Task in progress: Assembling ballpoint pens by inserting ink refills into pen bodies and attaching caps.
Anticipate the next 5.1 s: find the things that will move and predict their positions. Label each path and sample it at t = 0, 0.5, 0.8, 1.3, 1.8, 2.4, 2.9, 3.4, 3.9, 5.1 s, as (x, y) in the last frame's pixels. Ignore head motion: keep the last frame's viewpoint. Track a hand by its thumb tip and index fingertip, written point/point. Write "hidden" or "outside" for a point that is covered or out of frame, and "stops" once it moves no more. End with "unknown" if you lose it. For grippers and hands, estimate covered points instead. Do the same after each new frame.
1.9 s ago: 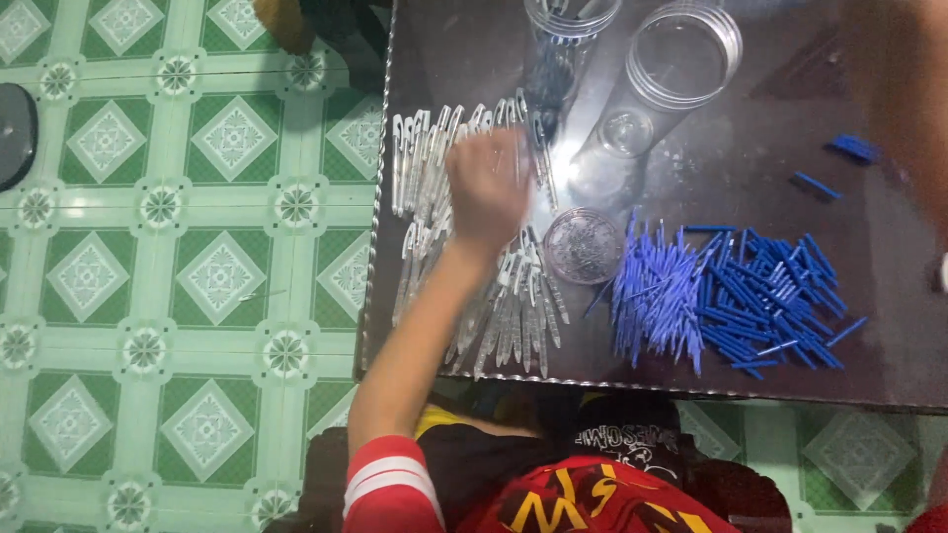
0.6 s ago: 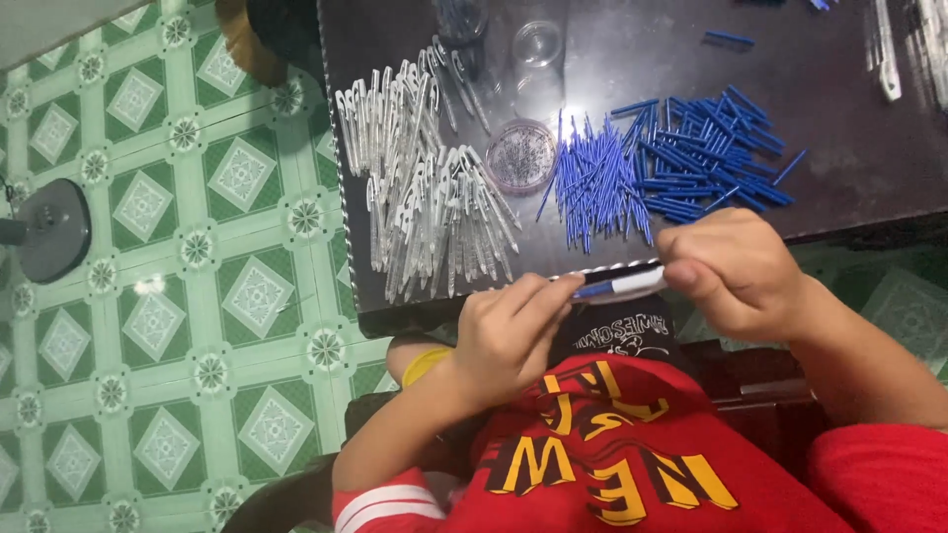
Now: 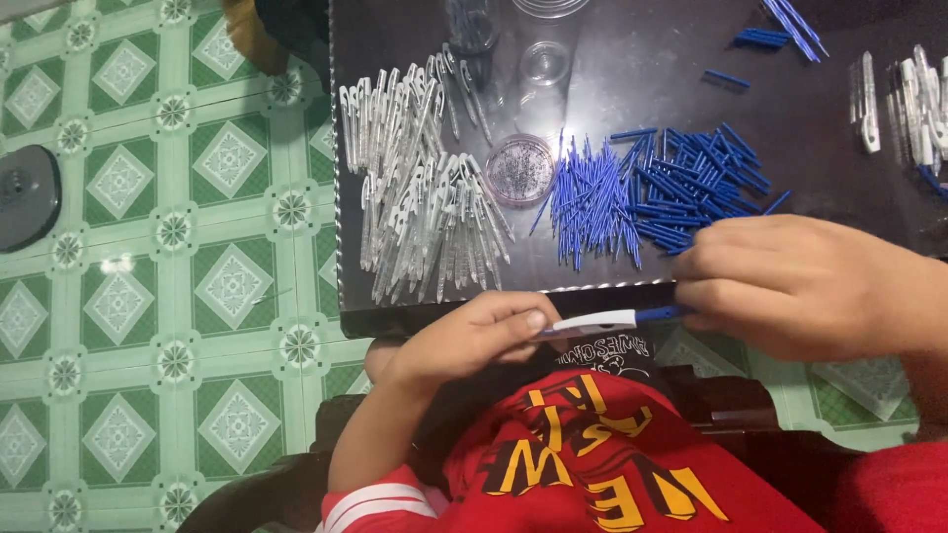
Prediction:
clear pen with white cap: (570, 326) (565, 325) (592, 352) (557, 281) (557, 258) (562, 247) (549, 284) (540, 270) (567, 242) hidden
dark blue plastic tube: (659, 314) (649, 306) (633, 284) (612, 257) hidden hidden (588, 246) (714, 176) hidden hidden
left hand: (549, 323)/(560, 350) (593, 332)/(597, 312) (615, 331)/(587, 369) (596, 270)/(593, 252) (589, 231)/(596, 260) (586, 226)/(594, 204) (565, 257)/(582, 276) (570, 218)/(587, 212) (600, 233)/(597, 208) (533, 178)/(536, 172)
right hand: (689, 321)/(684, 304) (658, 307)/(666, 298) (677, 370)/(665, 354) (610, 277)/(616, 254) (593, 228)/(596, 243) (592, 184)/(606, 221) (605, 223)/(610, 230) (692, 168)/(705, 167) (603, 217)/(598, 205) (602, 155)/(616, 153)

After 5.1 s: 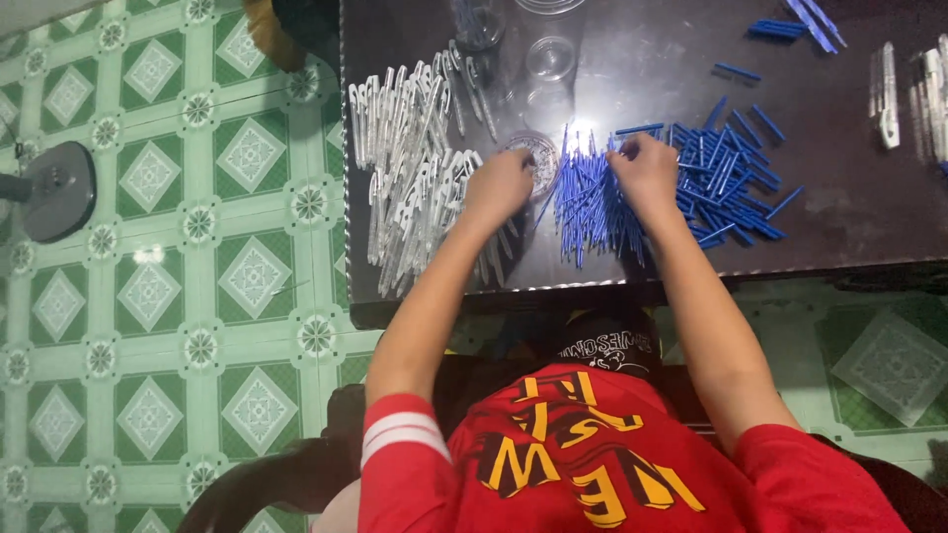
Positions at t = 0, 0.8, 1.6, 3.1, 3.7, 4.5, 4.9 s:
clear pen with white cap: hidden hidden hidden (535, 278) (540, 319) (527, 343) (511, 308)
dark blue plastic tube: hidden hidden hidden hidden (607, 294) (631, 317) (699, 162)
left hand: (534, 176)/(538, 169) (392, 99)/(393, 90) (455, 21)/outside (562, 275)/(552, 257) (561, 293)/(567, 325) (557, 328)/(587, 329) (534, 255)/(555, 247)
right hand: (606, 152)/(621, 150) outside outside (599, 251)/(613, 282) (622, 293)/(624, 286) (671, 313)/(664, 307) (727, 162)/(729, 162)

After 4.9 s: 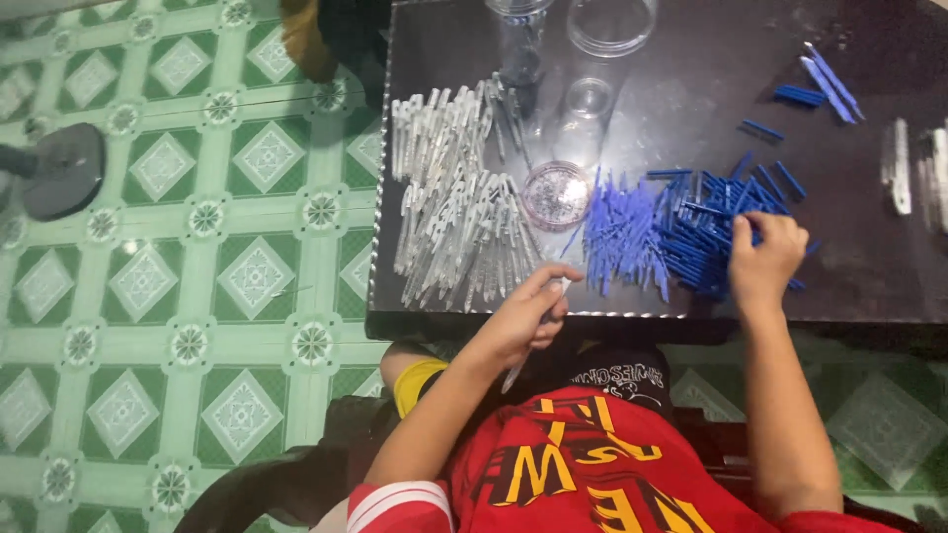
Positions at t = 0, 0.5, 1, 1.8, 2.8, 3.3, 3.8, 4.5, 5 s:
clear pen with white cap: (535, 335) (568, 292) (544, 263) (514, 270) hidden hidden hidden hidden hidden
left hand: (562, 285)/(582, 279) (606, 285)/(621, 260) (603, 276)/(604, 274) (513, 259)/(527, 248) (545, 184)/(559, 185) (440, 94)/(441, 81) (482, 80)/(442, 53) (510, 28)/outside (559, 79)/(521, 33)
right hand: (741, 214)/(743, 214) (661, 257)/(657, 246) (608, 265)/(605, 267) (669, 140)/(672, 179) (646, 176)/(657, 196) (654, 70)/(669, 77) (499, 6)/outside (487, 1)/outside (614, 102)/(623, 77)

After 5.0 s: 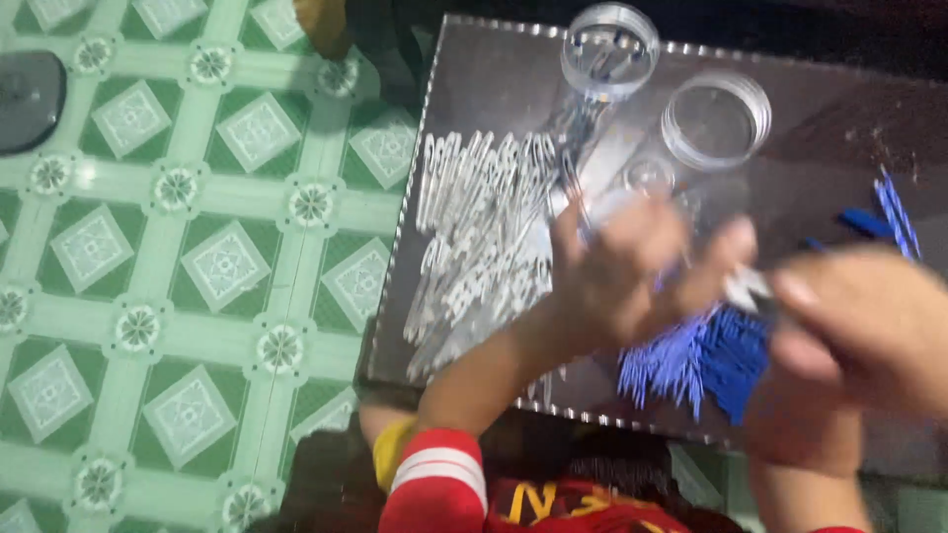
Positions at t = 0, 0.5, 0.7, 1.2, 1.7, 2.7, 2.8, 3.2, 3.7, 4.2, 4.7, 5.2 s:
clear pen with white cap: (726, 281) (721, 518) outside outside outside (722, 356) (720, 350) (692, 355) (639, 388) (609, 358) (586, 321) (532, 291)
thin blue ink refill: hidden hidden hidden hidden hidden hidden hidden (758, 356) (781, 322) hidden hidden hidden
left hand: (738, 266)/(722, 218) (724, 513)/(741, 492) outside outside/(806, 532) outside (762, 374)/(749, 364) (755, 375)/(748, 367) (746, 371)/(775, 369) (680, 377)/(710, 361) (660, 368)/(680, 347) (624, 343)/(630, 331) (561, 279)/(558, 274)
right hand: (804, 312)/(808, 272) outside outside outside outside (784, 366)/(757, 349) (768, 363)/(755, 352) (766, 357)/(762, 359) (829, 306)/(799, 313) (676, 321)/(663, 315) (653, 321)/(649, 317) (743, 260)/(736, 267)

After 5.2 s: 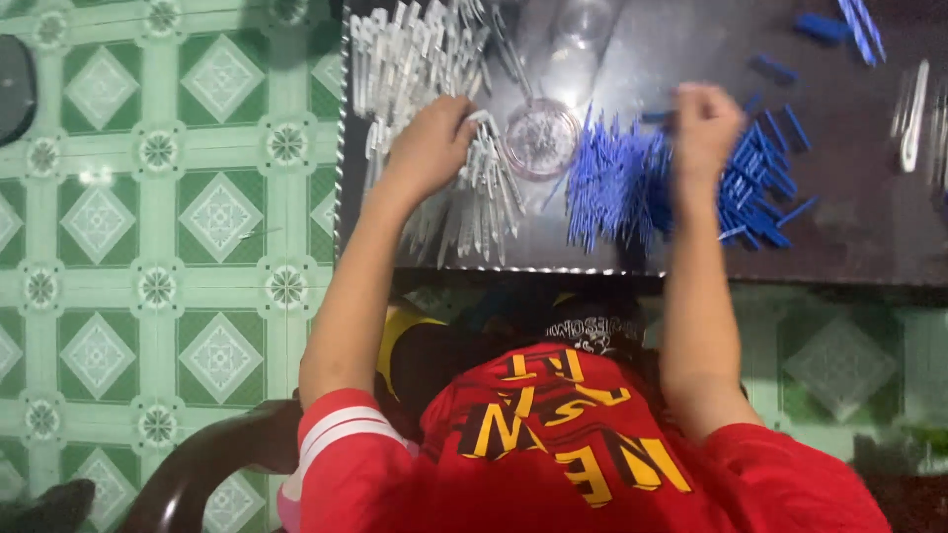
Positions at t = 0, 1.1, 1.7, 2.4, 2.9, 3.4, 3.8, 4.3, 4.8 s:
left hand: (475, 122)/(477, 122) (436, 86)/(430, 87) (440, 83)/(431, 95) (430, 81)/(423, 90) (437, 150)/(439, 158) (514, 259)/(516, 262) (536, 271)/(538, 271) (596, 247)/(578, 248) (539, 257)/(537, 256)
right hand: (682, 90)/(675, 100) (673, 191)/(675, 194) (656, 178)/(661, 192) (622, 113)/(637, 123) unknown

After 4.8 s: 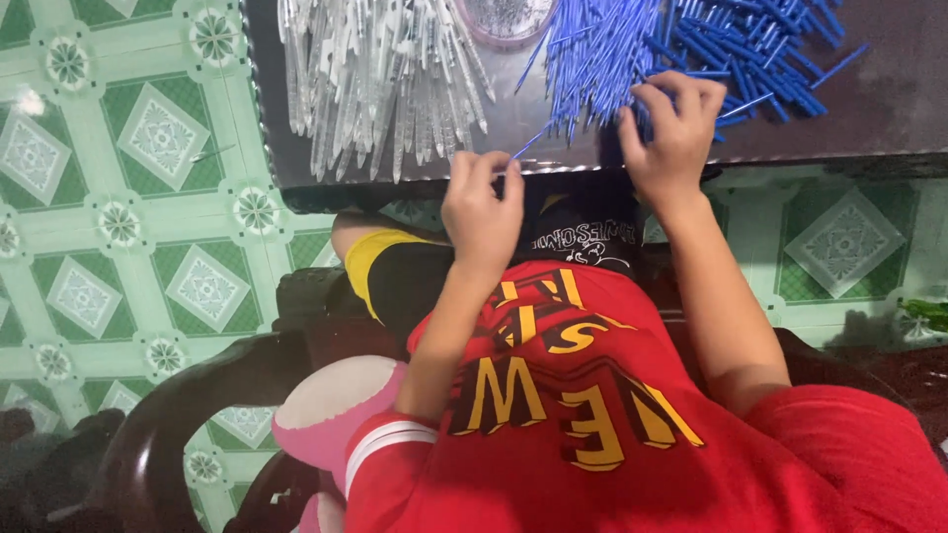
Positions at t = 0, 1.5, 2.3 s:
right hand: (627, 103)/(633, 94) (740, 118)/(741, 123) (689, 120)/(681, 126)

